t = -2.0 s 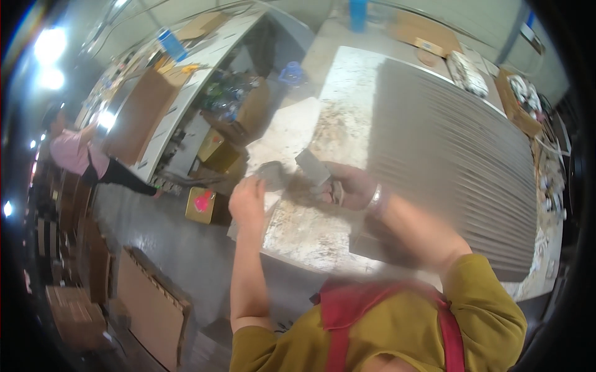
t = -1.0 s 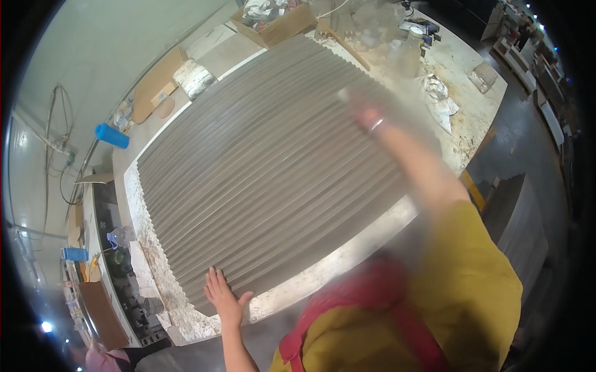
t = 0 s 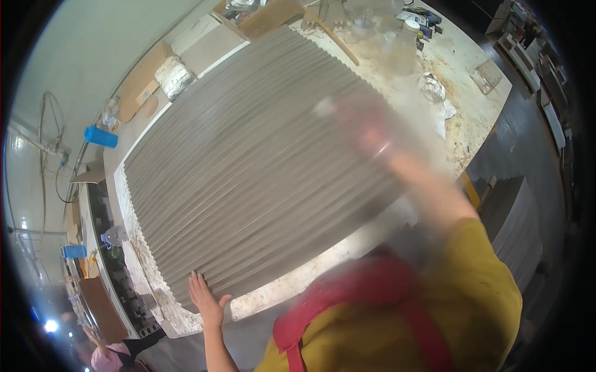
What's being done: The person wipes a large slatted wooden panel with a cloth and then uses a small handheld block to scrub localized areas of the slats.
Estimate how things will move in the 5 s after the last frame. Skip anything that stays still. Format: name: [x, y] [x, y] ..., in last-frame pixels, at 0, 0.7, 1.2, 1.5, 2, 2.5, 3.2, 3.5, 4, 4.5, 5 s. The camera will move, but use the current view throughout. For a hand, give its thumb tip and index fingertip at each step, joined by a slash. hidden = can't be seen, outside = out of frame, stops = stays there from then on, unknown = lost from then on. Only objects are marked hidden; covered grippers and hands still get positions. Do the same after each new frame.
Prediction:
small grey sanding block: [326, 108] [328, 149] [299, 211] [398, 111] [244, 250] [338, 135] [344, 182] [372, 158] [405, 157] [312, 216] [367, 158]
left hand: [231, 297]/[199, 277] [242, 297]/[210, 283] stops
right hand: [341, 117]/[339, 108] [350, 134]/[352, 122] [316, 212]/[318, 207] [401, 123]/[401, 111] [263, 245]/[253, 232] [355, 153]/[354, 143] [358, 187]/[358, 176] [391, 166]/[386, 157] [412, 172]/[409, 157] [331, 218]/[330, 207] [367, 186]/[370, 171]

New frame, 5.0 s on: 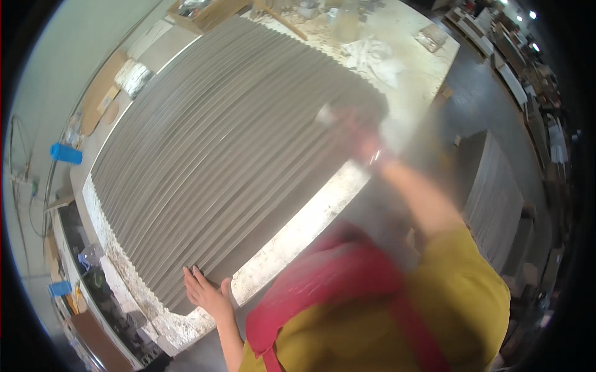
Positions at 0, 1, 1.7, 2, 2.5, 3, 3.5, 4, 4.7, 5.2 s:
small grey sanding block: [326, 115] [380, 78] [345, 76] [359, 67] [222, 191] [320, 41] [197, 172] [269, 53] [290, 47] [264, 49]
right hand: [331, 142]/[331, 127] [385, 80]/[383, 71] [358, 85]/[352, 75] [367, 77]/[362, 65] [225, 185]/[220, 172] [325, 46]/[324, 37] [214, 166]/[208, 162] [265, 62]/[265, 59] [304, 51]/[299, 44] [271, 60]/[269, 54]

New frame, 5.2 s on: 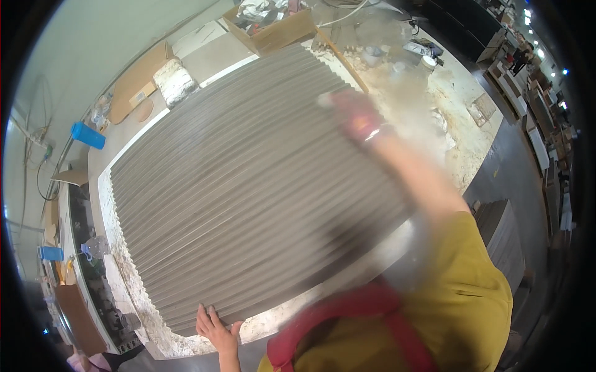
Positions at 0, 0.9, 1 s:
small grey sanding block: [326, 100] [348, 81] [333, 85]
left hand: [242, 322]/[208, 310] [153, 240]/[140, 230] [154, 239]/[141, 229]
right hand: [332, 115]/[330, 107] [351, 94]/[349, 81] [341, 96]/[337, 82]

